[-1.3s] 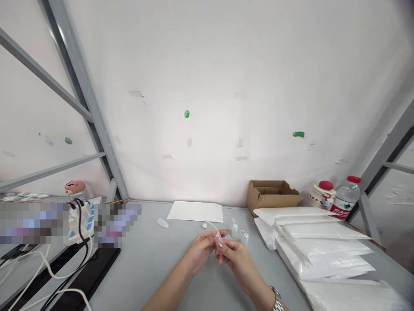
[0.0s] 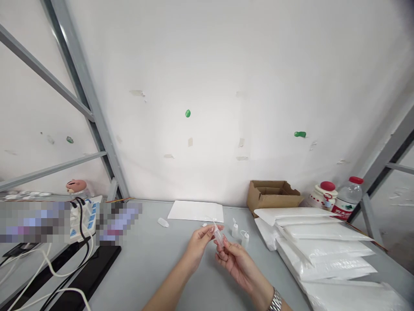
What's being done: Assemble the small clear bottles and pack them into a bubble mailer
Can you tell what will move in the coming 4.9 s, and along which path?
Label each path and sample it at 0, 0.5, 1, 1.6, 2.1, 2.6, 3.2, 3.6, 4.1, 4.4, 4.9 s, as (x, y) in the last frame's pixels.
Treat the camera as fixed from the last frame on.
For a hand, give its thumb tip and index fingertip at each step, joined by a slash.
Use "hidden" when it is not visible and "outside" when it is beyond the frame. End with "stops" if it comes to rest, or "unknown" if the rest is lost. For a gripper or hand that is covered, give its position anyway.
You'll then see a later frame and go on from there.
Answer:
small clear bottle with thin nozzle: (219, 237) (218, 237) (218, 238) (217, 238) (219, 235) (219, 237) (195, 220) (187, 217) (194, 219) (211, 236) (216, 243)
small white bottle cap: (204, 225) (204, 225) (204, 225) (204, 225) (204, 225) (204, 225) (204, 225) (209, 230) (215, 237) (219, 241) (224, 236)
left hand: (215, 227)/(222, 226) (209, 222)/(225, 230) (215, 228)/(224, 228) (214, 225)/(218, 230) (215, 228)/(221, 227) (214, 227)/(222, 229) (195, 214)/(197, 211) (188, 212)/(188, 212) (198, 215)/(198, 215) (216, 237)/(218, 234) (224, 242)/(227, 238)
right hand: (223, 240)/(220, 244) (222, 238)/(217, 243) (221, 243)/(219, 242) (220, 241)/(215, 244) (222, 239)/(219, 241) (220, 244)/(219, 243) (218, 232)/(215, 232) (207, 227)/(201, 225) (218, 237)/(214, 243) (221, 238)/(218, 239) (225, 234)/(222, 233)

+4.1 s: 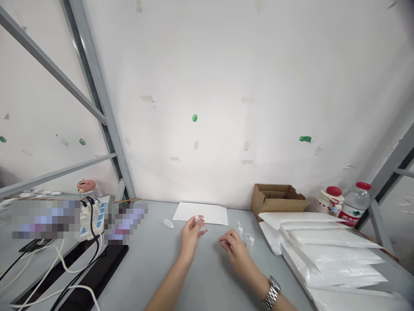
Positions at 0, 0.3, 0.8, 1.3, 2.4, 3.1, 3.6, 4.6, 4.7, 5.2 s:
small clear bottle with thin nozzle: (199, 220) (215, 238) (221, 245) (220, 245) (221, 243) (222, 242) (218, 238) (222, 245) (227, 248) (230, 250)
small white bottle cap: (221, 239) (225, 243) (230, 238) (229, 241) (226, 241) (226, 241) (223, 232) (229, 239) (232, 244) (234, 245)
left hand: (203, 217)/(203, 217) (221, 239)/(222, 237) (229, 245)/(231, 241) (223, 249)/(225, 231) (221, 244)/(227, 231) (220, 242)/(228, 233) (221, 238)/(224, 230) (230, 248)/(231, 238) (234, 253)/(235, 243) (239, 254)/(240, 250)
right hand: (223, 240)/(218, 245) (226, 240)/(223, 241) (230, 236)/(227, 236) (230, 238)/(228, 239) (229, 237)/(231, 252) (229, 235)/(232, 253) (240, 228)/(236, 224) (240, 228)/(239, 236) stops

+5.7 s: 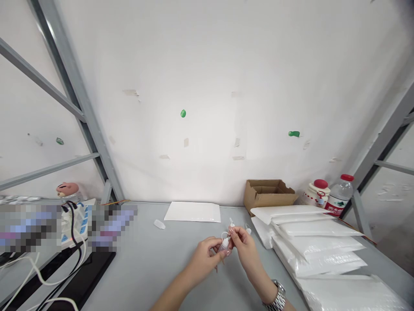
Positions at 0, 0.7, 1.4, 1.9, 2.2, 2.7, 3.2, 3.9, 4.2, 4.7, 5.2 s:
small clear bottle with thin nozzle: (223, 247) (223, 248) (223, 248) (222, 247) (222, 246) (221, 246) (217, 249) (233, 261) (225, 248) (222, 248) (228, 252)
small white bottle cap: (225, 243) (225, 244) (225, 244) (225, 243) (224, 242) (223, 242) (222, 241) (228, 252) hidden hidden hidden
clear plastic nozzle cover: (159, 224) (159, 224) (159, 224) (159, 224) (159, 224) (159, 224) (155, 224) (188, 231) (203, 235) (212, 245) hidden
left hand: (230, 251)/(231, 252) (230, 252)/(231, 253) (230, 251)/(230, 254) (228, 250)/(230, 254) (229, 248)/(229, 253) (225, 249)/(228, 252) (171, 225)/(174, 216) (169, 231)/(178, 220) (203, 243)/(208, 228) (200, 226)/(196, 215) (203, 228)/(194, 211)
right hand: (230, 228)/(230, 236) (231, 228)/(230, 237) (230, 228)/(229, 236) (230, 228)/(229, 238) (230, 227)/(228, 236) (227, 230)/(228, 238) (225, 230)/(227, 238) (221, 234)/(222, 243) (217, 247)/(218, 233) (220, 246)/(218, 245) (260, 194)/(264, 188)

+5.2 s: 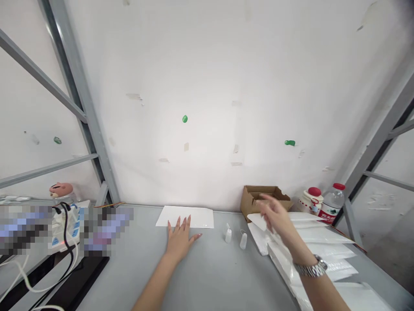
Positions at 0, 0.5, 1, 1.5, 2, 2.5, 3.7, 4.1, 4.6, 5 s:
small clear bottle with thin nozzle: (225, 258) (231, 263) (231, 265) (233, 274) (232, 261) (232, 248) hidden hidden hidden hidden
white bubble mailer: (186, 217) (182, 225) (181, 225) (195, 240) (198, 268) (203, 281) (195, 275) (191, 273) (193, 282) (198, 283)
left hand: (201, 233)/(191, 216) (194, 230)/(186, 217) (187, 224)/(187, 220) (190, 216)/(198, 224) (202, 235)/(205, 231) (214, 269)/(216, 260) (206, 237)/(212, 240) (203, 232)/(206, 236) (207, 234)/(207, 242) (211, 236)/(210, 251)
right hand: (258, 200)/(261, 194) (224, 239)/(218, 235) (221, 243)/(216, 239) (215, 243)/(212, 240) (215, 240)/(224, 257) (237, 246)/(234, 233) (225, 235)/(224, 232) (229, 232)/(228, 223) (230, 228)/(229, 231) (227, 231)/(226, 234)

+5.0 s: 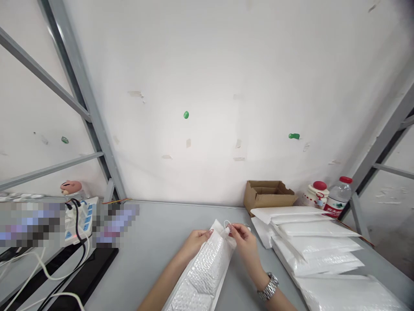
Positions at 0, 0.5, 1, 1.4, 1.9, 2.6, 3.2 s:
small clear bottle with thin nozzle: (249, 229) (249, 229) (247, 230) (238, 227) hidden hidden hidden
left hand: (215, 230)/(214, 245) (215, 230)/(213, 245) (208, 223)/(212, 234) (219, 239)/(220, 245) (219, 235)/(222, 247) (218, 235)/(217, 248) (212, 227)/(216, 230)
right hand: (231, 225)/(230, 228) (225, 229)/(224, 239) (244, 233)/(246, 235) (238, 221)/(239, 214) (225, 229)/(224, 233) (219, 236)/(225, 251) (225, 230)/(224, 237)

